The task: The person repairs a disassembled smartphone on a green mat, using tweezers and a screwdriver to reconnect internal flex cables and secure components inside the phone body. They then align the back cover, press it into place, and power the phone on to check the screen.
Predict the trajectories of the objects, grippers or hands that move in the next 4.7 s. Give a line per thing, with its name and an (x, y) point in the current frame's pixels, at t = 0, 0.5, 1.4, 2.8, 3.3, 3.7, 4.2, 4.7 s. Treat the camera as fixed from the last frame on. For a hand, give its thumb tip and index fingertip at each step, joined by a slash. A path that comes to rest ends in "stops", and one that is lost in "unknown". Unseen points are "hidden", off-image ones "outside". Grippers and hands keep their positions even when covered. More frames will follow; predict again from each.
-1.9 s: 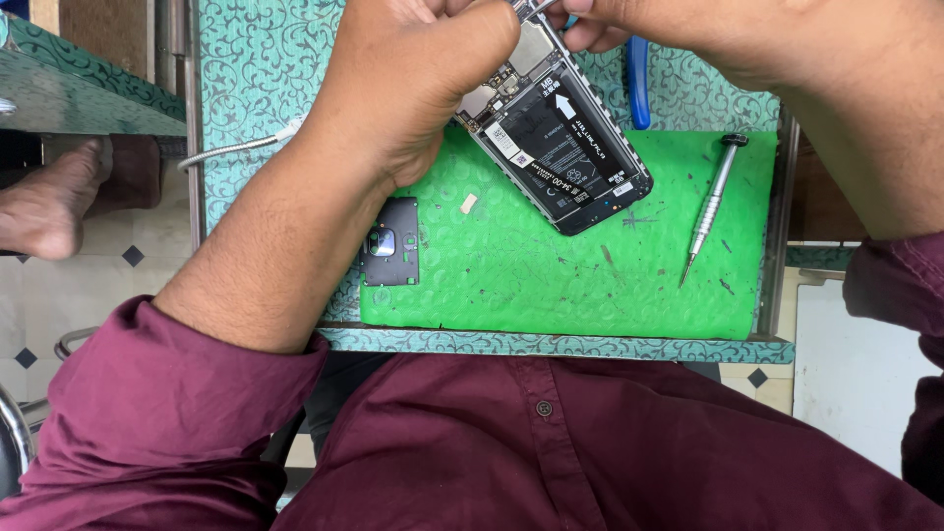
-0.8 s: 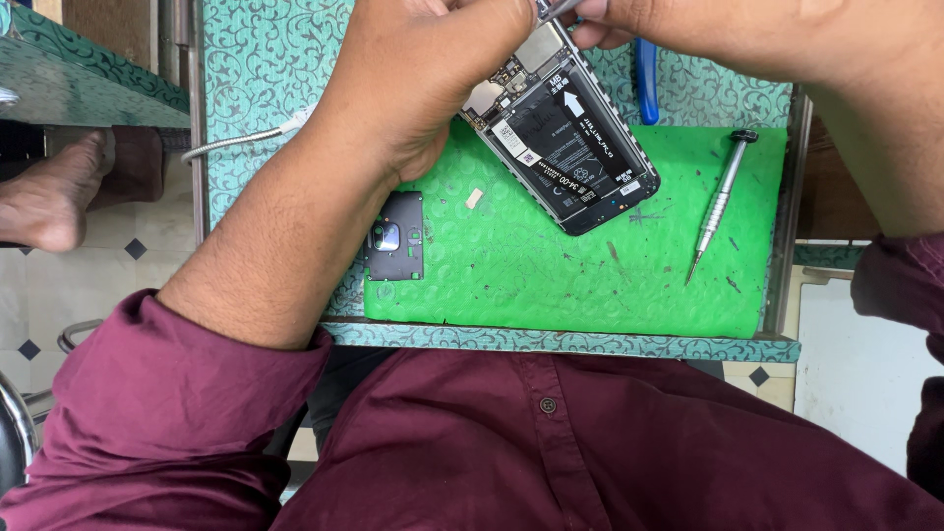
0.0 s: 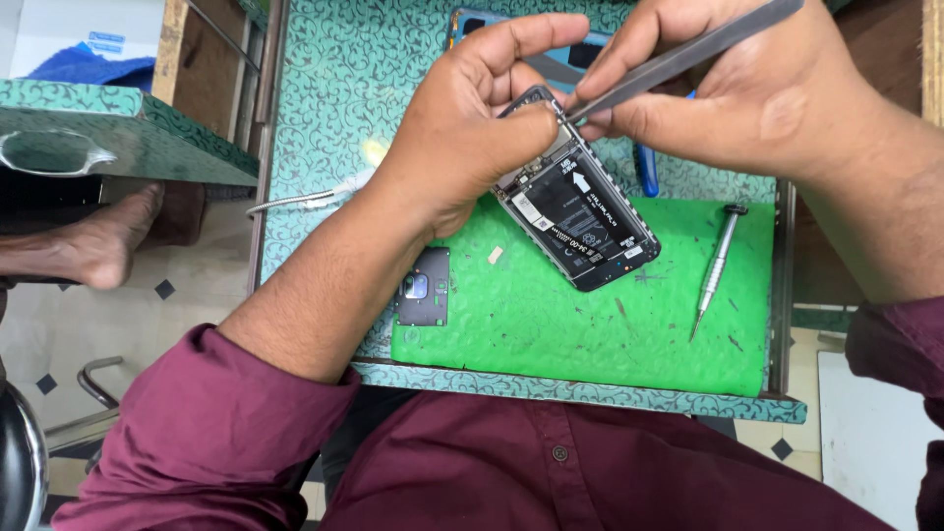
metal tweezers: (686, 58) (698, 83) (699, 95) (684, 70) (670, 67) (679, 68) (693, 70) (657, 69)
left hand: (554, 120)/(577, 24) (554, 122)/(578, 21) (556, 120)/(582, 22) (562, 116)/(583, 33) (564, 118)/(586, 31) (562, 118)/(585, 31) (566, 111)/(588, 33) (568, 124)/(596, 40)
right hand: (608, 116)/(600, 89) (623, 117)/(614, 98) (616, 122)/(610, 99) (627, 117)/(612, 93) (623, 107)/(607, 81) (619, 120)/(604, 93) (630, 122)/(614, 92) (629, 104)/(612, 87)

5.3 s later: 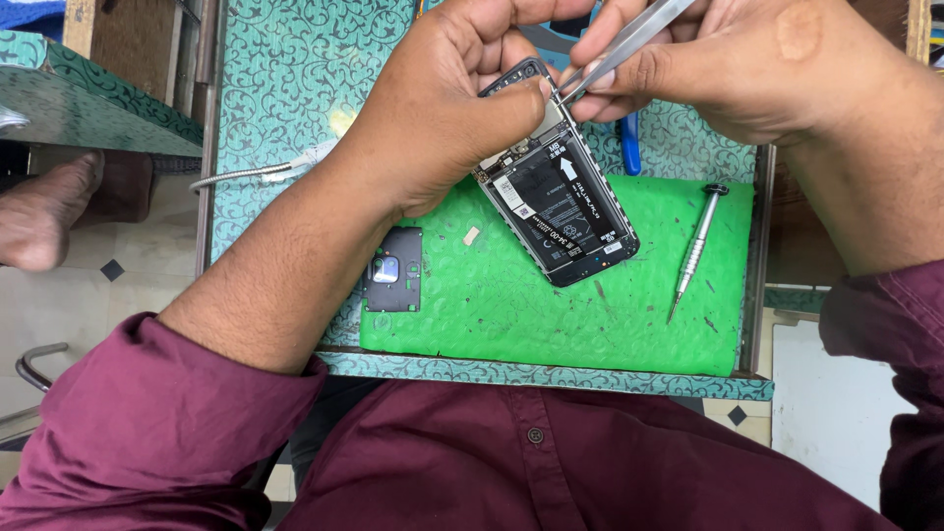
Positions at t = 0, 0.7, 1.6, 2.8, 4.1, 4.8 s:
metal tweezers: (634, 40) (633, 45) (612, 42) (607, 50) (628, 155) (628, 155)
left hand: (555, 92)/(585, 4) (560, 92)/(587, 11) (542, 82)/(572, 14) (526, 82)/(549, 53) unknown
right hand: (603, 72)/(589, 56) (610, 74)/(591, 58) (598, 63)/(580, 47) (599, 64)/(578, 48) (604, 166)/(593, 161) (496, 253)/(497, 237)

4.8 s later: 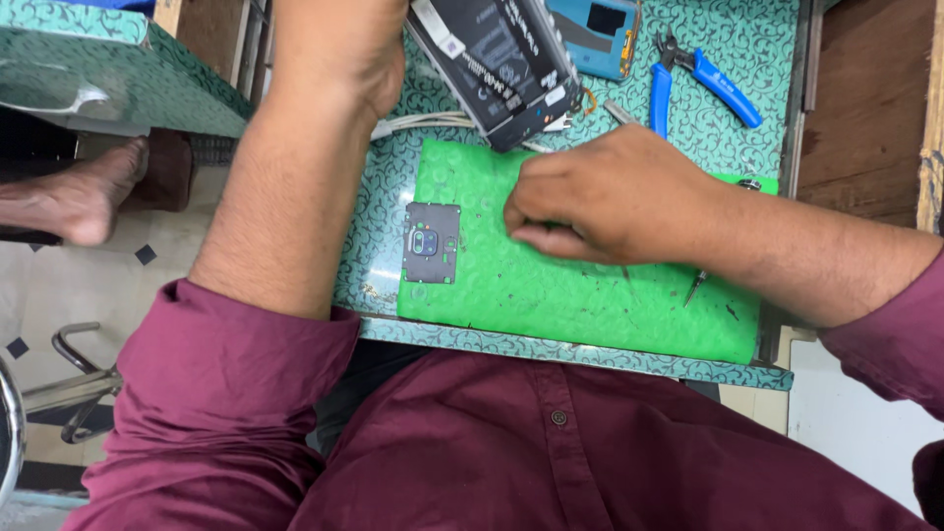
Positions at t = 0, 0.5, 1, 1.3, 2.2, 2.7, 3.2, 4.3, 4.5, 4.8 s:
opened smartphone body: hidden (528, 127) (544, 169) stops
small beige-backed phone part: hidden hidden (621, 70) (605, 79) (603, 83) (605, 76) (600, 80) (589, 79) stops
right hand: (523, 239)/(524, 224) (635, 101)/(643, 86) (640, 61)/(628, 50) (625, 82)/(612, 65) (624, 77)/(619, 82) (637, 78)/(631, 57) (623, 94)/(622, 70) (598, 92)/(601, 64) stops

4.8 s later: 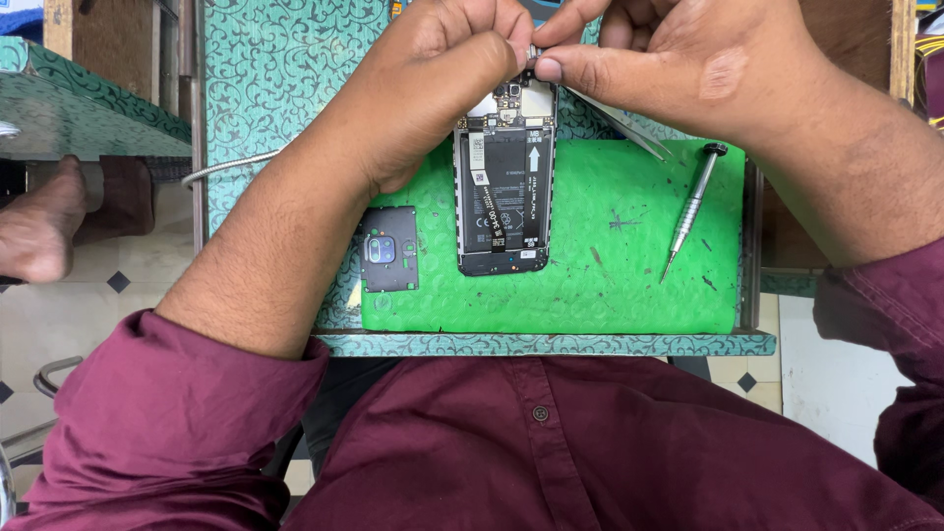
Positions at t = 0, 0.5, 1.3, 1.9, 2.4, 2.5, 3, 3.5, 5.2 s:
small beige-backed phone part: (533, 56) (532, 53) (530, 51) (541, 49) (544, 48) (544, 48) (545, 39) hidden (544, 35)
left hand: (520, 47)/(527, 61) (523, 60)/(521, 68) (524, 60)/(521, 65) (528, 66)/(526, 59) (527, 67)/(522, 69) (525, 67)/(519, 69) (522, 69)/(507, 75) (514, 53)/(509, 72) outside
right hand: (547, 67)/(548, 40) (546, 68)/(554, 47) (535, 55)/(544, 42) (562, 37)/(562, 41) (564, 29)/(562, 50) (560, 26)/(564, 51) (564, 27)/(557, 48) outside/(583, 23) (557, 27)/(551, 37)

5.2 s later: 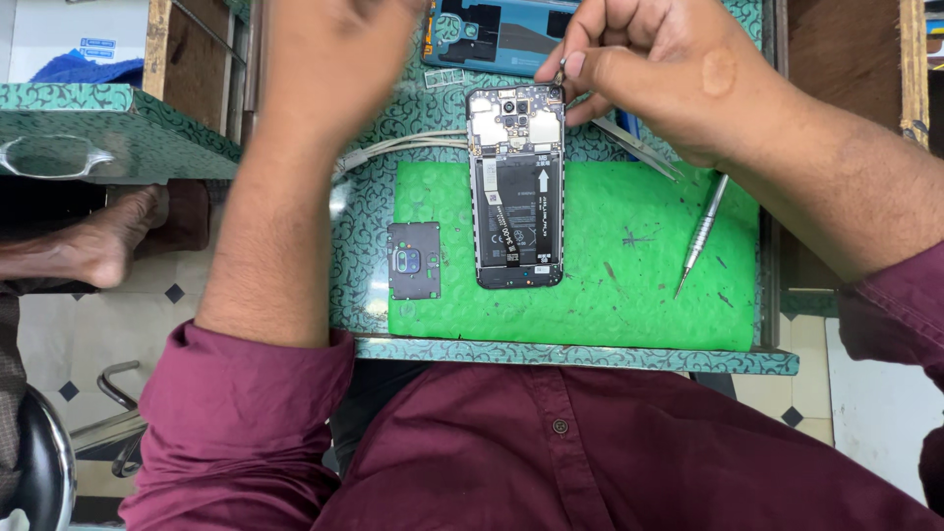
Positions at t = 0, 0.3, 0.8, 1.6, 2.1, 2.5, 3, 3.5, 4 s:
small beige-backed phone part: (562, 68) (570, 66) (596, 44) (584, 52) hidden hidden hidden hidden hidden
left hand: outside (509, 74)/(538, 73) (515, 71)/(553, 65) (514, 69)/(551, 54) (513, 64)/(539, 78) (518, 70)/(543, 74) (533, 58)/(555, 67) (518, 59)/(534, 81) (532, 55)/(515, 91)
right hand: (574, 60)/(569, 70) (586, 49)/(575, 59) (614, 35)/(607, 44) (611, 53)/(603, 66) (592, 56)/(580, 65) (563, 84)/(555, 75) (559, 89)/(569, 90) (550, 87)/(552, 85) (553, 95)/(570, 101)

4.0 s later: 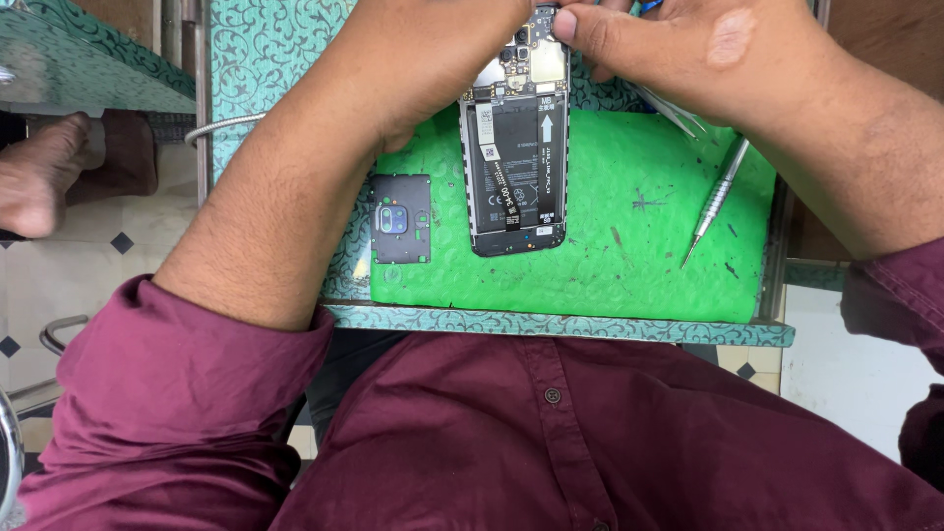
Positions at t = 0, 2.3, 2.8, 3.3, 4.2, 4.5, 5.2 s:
opened smartphone body: (516, 130) (500, 113) (499, 113) (507, 115) (522, 116) (531, 119) (536, 74)
round fingerprint sensor with orange flex cable: (567, 37) (567, 37) (582, 14) outside (557, 9) (556, 28) (544, 29)
left hand: outside/(516, 20) outside outside outside/(529, 2) outside/(550, 8) (544, 12)/(529, 34) (517, 23)/(514, 21)
right hand: (564, 26)/(580, 36) (585, 48)/(585, 28) (566, 64)/(569, 41) outside/(611, 0) (586, 17)/(570, 14) (562, 31)/(547, 19) (581, 6)/(566, 2)

